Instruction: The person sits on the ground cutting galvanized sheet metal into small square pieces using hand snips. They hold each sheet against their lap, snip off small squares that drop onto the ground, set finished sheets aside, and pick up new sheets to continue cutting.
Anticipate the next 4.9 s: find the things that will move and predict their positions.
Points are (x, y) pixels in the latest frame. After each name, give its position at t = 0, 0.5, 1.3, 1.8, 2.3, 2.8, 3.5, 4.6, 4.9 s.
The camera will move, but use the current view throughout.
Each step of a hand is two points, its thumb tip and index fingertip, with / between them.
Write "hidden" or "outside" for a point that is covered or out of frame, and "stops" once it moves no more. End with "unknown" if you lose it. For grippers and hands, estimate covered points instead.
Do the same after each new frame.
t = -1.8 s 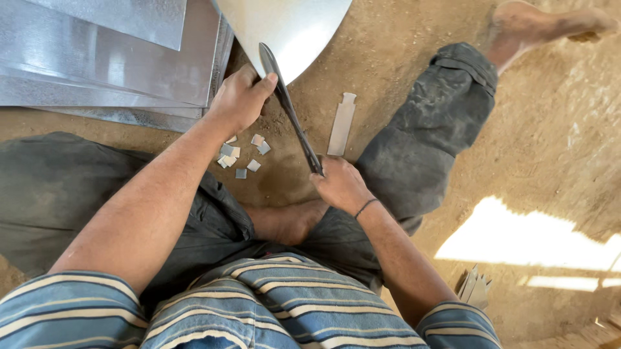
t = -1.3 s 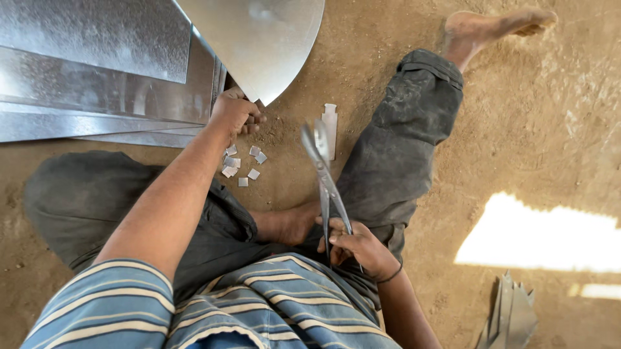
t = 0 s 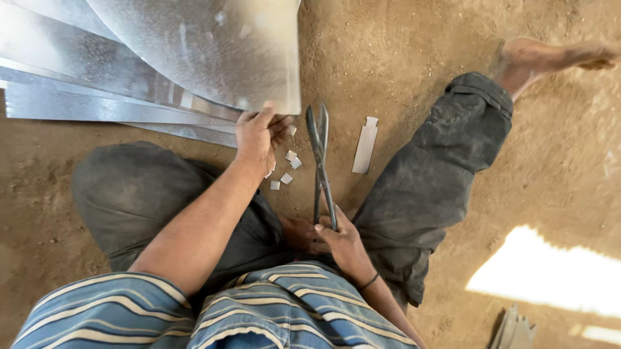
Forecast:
metal hand snips: (321, 167) (313, 147) (312, 152) (310, 152) (312, 172) (293, 142) (283, 134) stops
fan-shaped galvanized sheet: (209, 39) (241, 71) (247, 85) (246, 87) (259, 68) (253, 72) (255, 89) stops
left hand: (268, 103)/(269, 110) (291, 110)/(292, 116) (290, 111)/(290, 118) (288, 113)/(288, 116) (267, 92)/(264, 93) (248, 111)/(248, 109) (248, 112)/(248, 112) (250, 112)/(260, 115) (249, 111)/(259, 115)
right hand: (320, 230)/(325, 198) (305, 212)/(318, 176) (299, 213)/(301, 217) (297, 211)/(305, 218) (327, 237)/(322, 215) (327, 191)/(322, 167) (318, 183)/(312, 153) (308, 170)/(321, 172) (305, 169)/(318, 170)

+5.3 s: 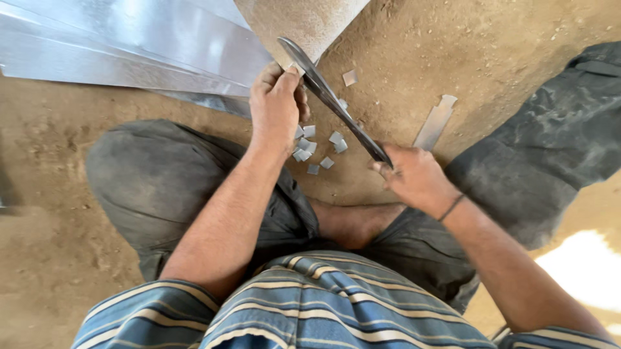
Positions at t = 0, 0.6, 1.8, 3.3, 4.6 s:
metal hand snips: (333, 102) (321, 99) (389, 181) hidden (398, 286)
fan-shaped galvanized sheet: (299, 19) (301, 14) outside outside outside
left hand: (295, 70)/(303, 74) (297, 78)/(301, 91) (283, 11)/(289, 24) (303, 325)/(304, 264) (187, 14)/(207, 10)
right hand: (371, 164)/(371, 147) (356, 164)/(361, 157) (387, 245)/(384, 224) (499, 326)/(445, 248) (451, 159)/(448, 143)

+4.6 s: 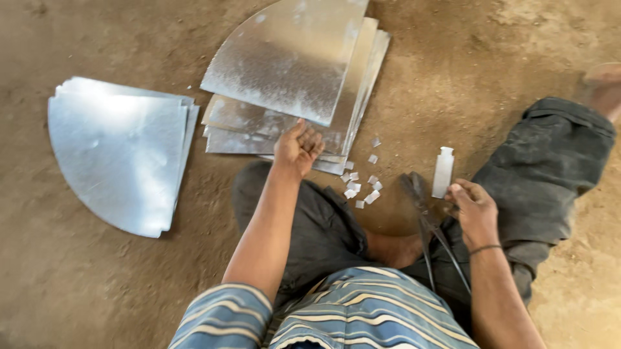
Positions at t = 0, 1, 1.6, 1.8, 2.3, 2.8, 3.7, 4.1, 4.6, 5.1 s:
metal hand snips: (430, 221) (430, 221) (430, 221) (430, 221) (430, 221) (430, 221) (430, 221) (430, 221) (422, 206) (414, 191)
fan-shaped galvanized sheet: (291, 58) (281, 162) (256, 165) (256, 165) (258, 161) (270, 160) (272, 132) (276, 123) (312, 87) (315, 94)
notched metal marking strip: (442, 173) (409, 201) (362, 228) (356, 193) (363, 240) (386, 228) (412, 209) (424, 202) (423, 154) (423, 154)
left hand: (294, 117)/(301, 121) (330, 217)/(332, 208) (337, 214)/(347, 211) (338, 215)/(346, 211) (335, 211)/(346, 209) (329, 194)/(338, 195) (348, 182)/(352, 182) (350, 183)/(354, 183) (365, 130)/(370, 132) (376, 132)/(381, 134)
right hand: (452, 181)/(450, 177) (403, 190)/(401, 181) (366, 221)/(354, 216) (363, 183)/(353, 181) (372, 240)/(360, 233) (378, 207)/(382, 202) (396, 178)/(407, 176) (408, 169)/(417, 163) (420, 192)/(446, 190) (421, 258)/(414, 240)

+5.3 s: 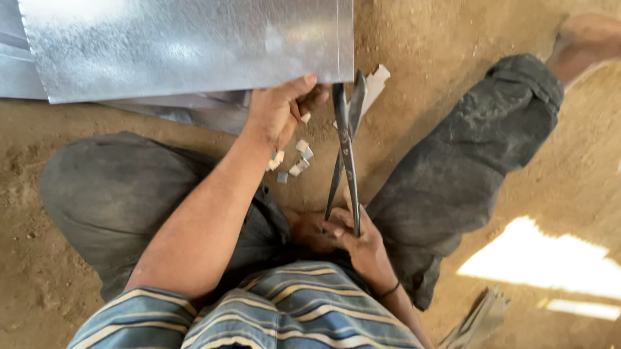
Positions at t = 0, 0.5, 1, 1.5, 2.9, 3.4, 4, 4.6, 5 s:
metal hand snips: (346, 150) (341, 128) (340, 123) (339, 124) (328, 141) (296, 86) (299, 90) stops
fan-shaped galvanized sheet: (194, 41) (195, 47) (195, 57) (201, 46) outside (298, 3) (288, 26) (287, 32) (291, 28)
left hand: (311, 78)/(315, 77) (311, 79)/(314, 78) (312, 80)/(318, 79) (315, 76)/(320, 76) (250, 35)/(248, 27) (259, 51)/(260, 41) (259, 50)/(260, 39) (261, 44)/(270, 59) (261, 42)/(268, 57)
right hand: (340, 234)/(346, 197) (330, 208)/(347, 169) (329, 202)/(341, 176) (320, 198)/(323, 196) (346, 209)/(348, 188) (323, 167)/(326, 130) (323, 163)/(329, 132) (318, 162)/(328, 161) (325, 160)/(336, 156)

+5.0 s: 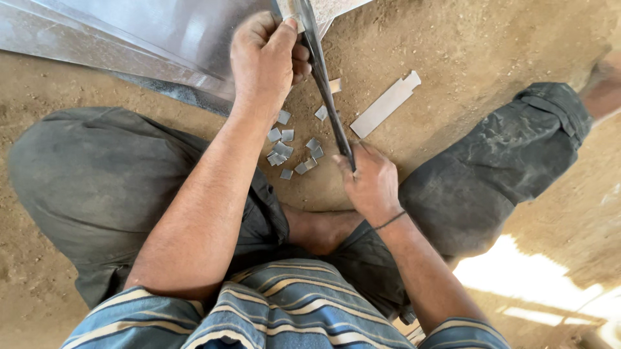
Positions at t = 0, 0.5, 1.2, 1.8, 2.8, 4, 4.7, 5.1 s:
metal hand snips: (324, 82) (328, 79) (329, 63) (386, 155) (430, 132) stops
fan-shaped galvanized sheet: (328, 8) outside outside outside (58, 121) (25, 161) (35, 108) (65, 98)
notched metal marking strip: (385, 105) (385, 105) (385, 105) (385, 105) (371, 100) (352, 225) (283, 258) (257, 131)
left hand: (290, 18)/(295, 38) (301, 30)/(308, 48) (309, 67)/(302, 72) outside (133, 263)/(149, 265) (195, 243)/(209, 231) (240, 224)/(253, 208) (243, 222)/(263, 213)
right hand: (335, 159)/(347, 156) (341, 155)/(335, 147) (346, 156)/(346, 146) (380, 216)/(375, 188) (372, 87)/(415, 80) (343, 213)/(348, 194) (302, 256)/(286, 255) (274, 109)/(258, 114)

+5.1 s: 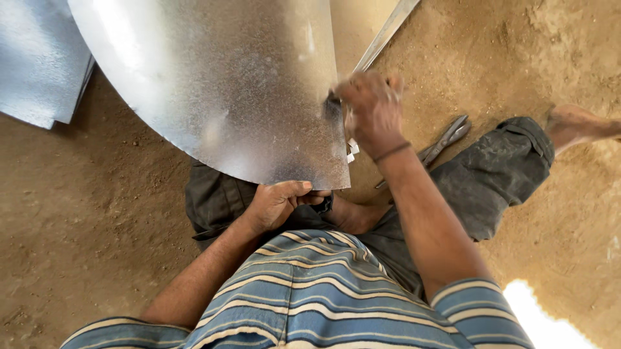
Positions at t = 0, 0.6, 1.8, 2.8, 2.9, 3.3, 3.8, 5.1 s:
fan-shaped galvanized sheet: (228, 78) (228, 74) (235, 44) (210, 146) (206, 145) (205, 145) (201, 145) (216, 148)
notched metal marking strip: (333, 103) hidden (338, 142) (334, 144) (334, 127) (335, 73) (337, 69) (332, 133)
left hand: (303, 183)/(317, 181) (305, 181)/(315, 174) (174, 105)/(208, 80) (318, 88)/(317, 58) (316, 87)/(314, 59) (317, 89)/(315, 62) (318, 91)/(313, 65) (194, 169)/(138, 114)
right hand: (343, 94)/(335, 92) (376, 208)/(367, 198) (336, 142)/(343, 128) (343, 146)/(336, 141) (348, 133)/(336, 121) (353, 78)/(343, 72) (352, 58)/(339, 61) (339, 136)/(331, 128)

